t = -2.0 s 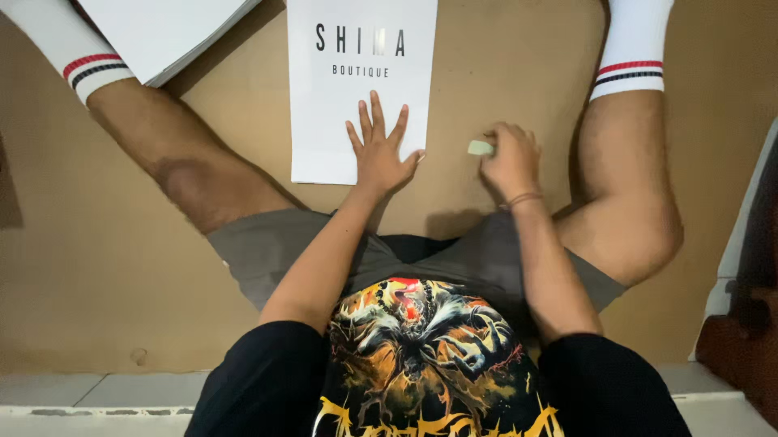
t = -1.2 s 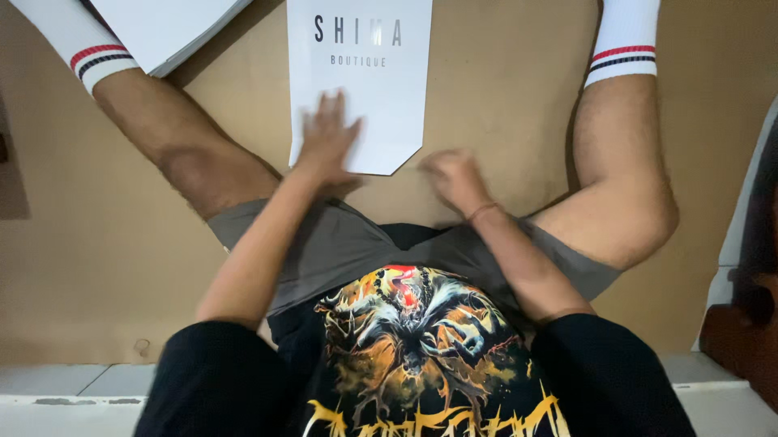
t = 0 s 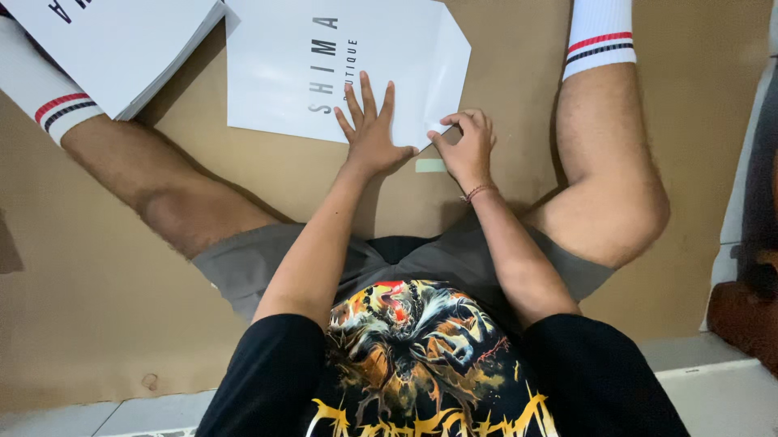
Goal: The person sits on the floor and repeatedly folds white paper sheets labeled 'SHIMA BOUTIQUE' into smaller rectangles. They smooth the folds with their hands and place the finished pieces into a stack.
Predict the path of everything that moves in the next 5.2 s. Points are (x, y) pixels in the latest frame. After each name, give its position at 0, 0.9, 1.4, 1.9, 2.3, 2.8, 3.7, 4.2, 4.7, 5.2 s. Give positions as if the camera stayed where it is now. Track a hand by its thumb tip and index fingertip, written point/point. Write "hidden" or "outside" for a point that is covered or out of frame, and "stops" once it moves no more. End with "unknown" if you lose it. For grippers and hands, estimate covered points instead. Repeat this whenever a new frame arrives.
white SHIMA BOUTIQUE paper bag: (346, 70) (347, 71) (340, 59) (338, 57) (351, 88) (321, 107) (344, 59) (336, 76) (333, 77) (346, 66)
small pale green creasing tool: (429, 165) (425, 153) (491, 98) (491, 98) (491, 98) (491, 98) (491, 98) (491, 98) (491, 98) (415, 106)
left hand: (427, 150)/(390, 82) (419, 138)/(386, 76) (411, 133)/(381, 84) (443, 204)/(410, 131) (373, 185)/(387, 145) (346, 213)/(306, 212) (392, 167)/(366, 146) (391, 141)/(386, 113) (390, 139)/(384, 109) (413, 152)/(390, 102)
right hand: (431, 135)/(441, 126) (419, 154)/(430, 161) (454, 134)/(449, 113) (470, 147)/(470, 120) (429, 161)/(435, 154) (385, 204)/(379, 188) (417, 136)/(425, 136) (412, 156)/(403, 142) (447, 132)/(438, 121) (419, 111)/(413, 108)

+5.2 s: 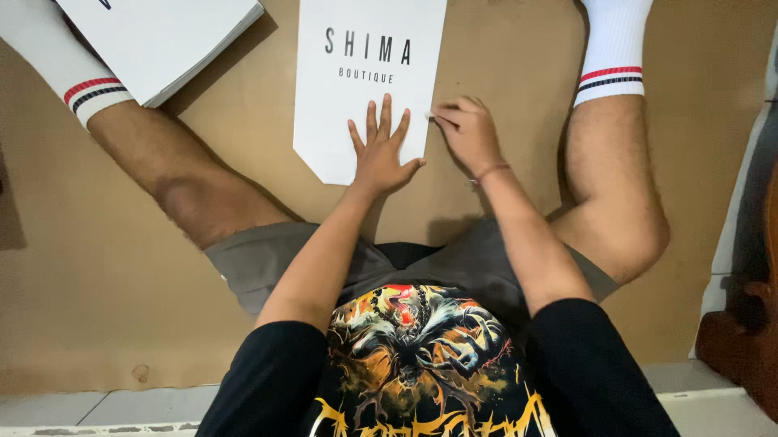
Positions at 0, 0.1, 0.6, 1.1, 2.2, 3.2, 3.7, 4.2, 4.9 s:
white SHIMA BOUTIQUE paper bag: (368, 73) (367, 72) (368, 71) (392, 70) (370, 87) (376, 99) (390, 87) (393, 84) (397, 73)
small pale green creasing tool: (434, 115) (423, 118) (408, 198) hidden (493, 164) (448, 152) (503, 138) stops
left hand: (425, 160)/(407, 112) (424, 158)/(408, 109) (361, 130)/(362, 115) (343, 137)/(337, 111) (388, 117)/(372, 112) (412, 166)/(388, 110) (346, 137)/(343, 133) (360, 201)/(343, 159) (379, 149)/(351, 116)
right hand: (435, 122)/(430, 118) (431, 125)/(425, 123) (413, 201)/(401, 198) (452, 139)/(448, 106) (495, 170)/(493, 161) (449, 173)/(435, 164) (442, 139)/(438, 123) (420, 192)/(438, 168) (387, 153)/(400, 122)

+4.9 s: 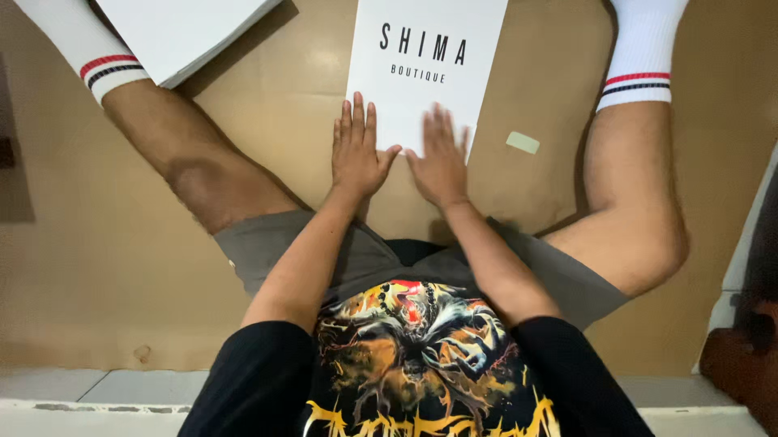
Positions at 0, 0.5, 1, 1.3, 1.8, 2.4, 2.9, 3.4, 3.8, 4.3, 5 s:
white SHIMA BOUTIQUE paper bag: (421, 67) (416, 70) outside outside hidden hidden hidden hidden hidden hidden hidden
white SHIMA BOUTIQUE paper bag: (180, 22) (180, 22) (180, 22) outside outside (351, 141) (353, 145) (352, 143) (354, 141) (353, 148) (399, 67)
small pale green creasing tool: (523, 142) (523, 142) (523, 142) (523, 142) (523, 142) (523, 142) (523, 142) (523, 142) (491, 132) (478, 166) (489, 152)
left hand: (398, 143)/(372, 108) (370, 130)/(332, 106) outside (248, 36)/outside (258, 130)/(269, 120) (430, 146)/(440, 119) (429, 138)/(444, 117) (441, 140)/(450, 119) (441, 139)/(443, 99) (438, 147)/(432, 106) (487, 220)/(487, 127)
right hand: (406, 147)/(421, 116) (466, 158)/(469, 137) outside (481, 134)/(479, 118) (451, 124)/(458, 119) (443, 150)/(453, 132) (461, 154)/(447, 137) (467, 153)/(448, 130) (484, 137)/(484, 133) (483, 168)/(477, 169) (487, 186)/(487, 131)

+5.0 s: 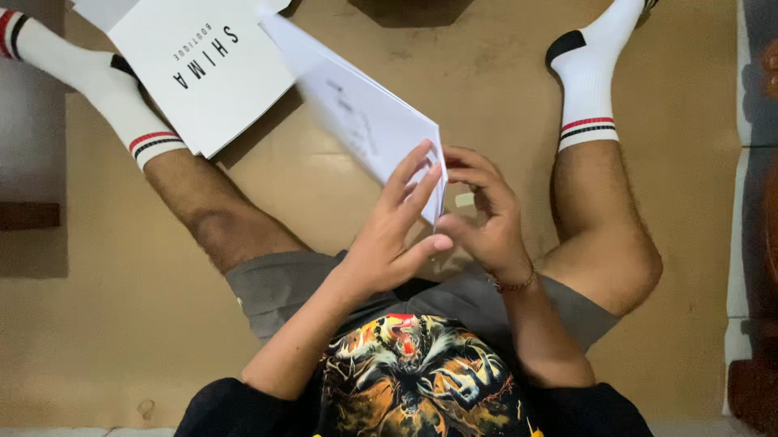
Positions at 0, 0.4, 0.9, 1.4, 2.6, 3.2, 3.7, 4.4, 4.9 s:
white SHIMA BOUTIQUE paper bag: (365, 121) (395, 140) (394, 160) (388, 165) (366, 133) (367, 135) (366, 134) (370, 119) (375, 149)
small pale green creasing tool: (466, 199) (466, 199) (466, 199) (466, 199) (466, 199) (444, 184) (417, 165) (443, 217) hidden
left hand: (451, 237)/(441, 163) (438, 275)/(415, 179) (366, 220)/(363, 192) (385, 232)/(386, 195) (410, 187)/(401, 163) (411, 188)/(407, 164) (417, 198)/(406, 165) (344, 213)/(346, 203) (428, 221)/(427, 178)
right hand: (448, 210)/(448, 169) (427, 242)/(450, 171) (436, 213)/(432, 189) (425, 221)/(408, 203) (424, 197)/(420, 186) (444, 194)/(442, 184) (427, 176)/(419, 171) (443, 217)/(440, 209) (457, 210)/(472, 169)

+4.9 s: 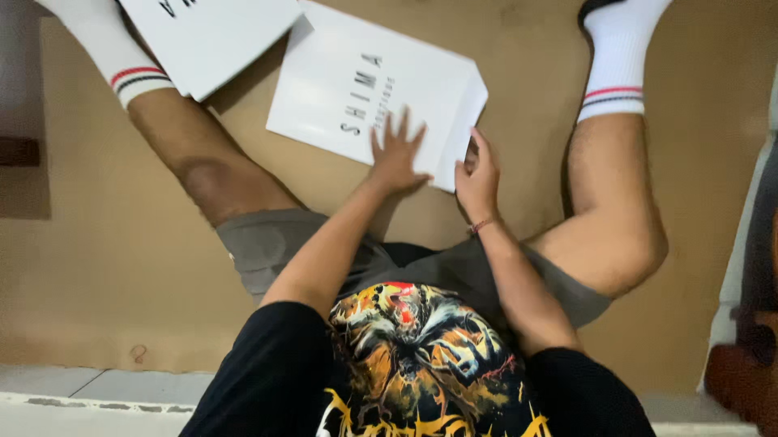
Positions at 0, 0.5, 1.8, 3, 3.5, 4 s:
white SHIMA BOUTIQUE paper bag: (377, 97) (380, 94) (381, 91) (378, 84) (395, 81) (387, 84)
small pale green creasing tool: hidden hidden (455, 175) (488, 146) (492, 146) (497, 145)
left hand: (429, 181)/(432, 134) (434, 182)/(417, 110) (441, 163)/(418, 108) (427, 159)/(411, 123) (432, 161)/(429, 138) (427, 177)/(422, 102)
right hand: (461, 170)/(481, 127) (453, 180)/(445, 176) (455, 169)/(458, 158) (485, 156)/(497, 145) (489, 137)/(500, 131) (413, 191)/(443, 102)

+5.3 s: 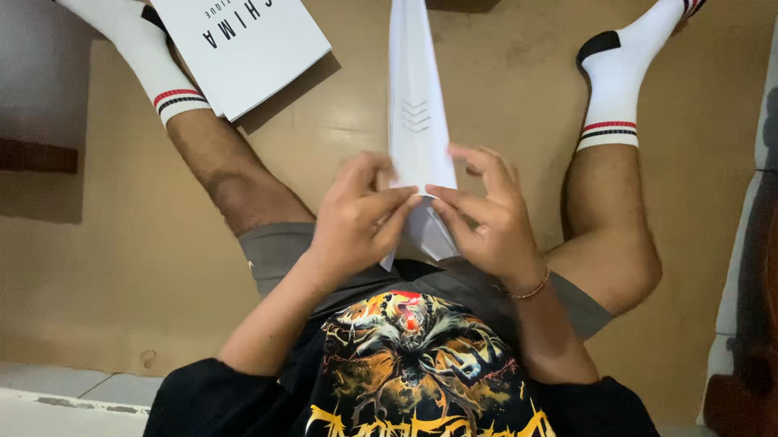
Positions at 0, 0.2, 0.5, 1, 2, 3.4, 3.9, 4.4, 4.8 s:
white SHIMA BOUTIQUE paper bag: (417, 134) (425, 113) (404, 112) (395, 114) (406, 116) (424, 106) (407, 116) (407, 124) (409, 124)
small pale green creasing tool: (503, 179) (503, 179) (503, 179) (503, 179) (452, 166) (478, 197) (491, 186) (498, 133) hidden
left hand: (419, 197)/(419, 193) (438, 191)/(420, 157) (395, 169)/(348, 158) (429, 175)/(430, 151) (438, 176)/(438, 148) (406, 149)/(387, 126) (415, 150)/(396, 143) (423, 153)/(411, 161) (422, 155)/(413, 159)
right hand: (429, 195)/(428, 191) (462, 172)/(457, 164) (446, 189)/(448, 184) (438, 191)/(442, 184) (458, 175)/(449, 171) (431, 157)/(460, 141) (488, 186)/(494, 162) (501, 140)/(501, 135) (412, 227)/(406, 223)

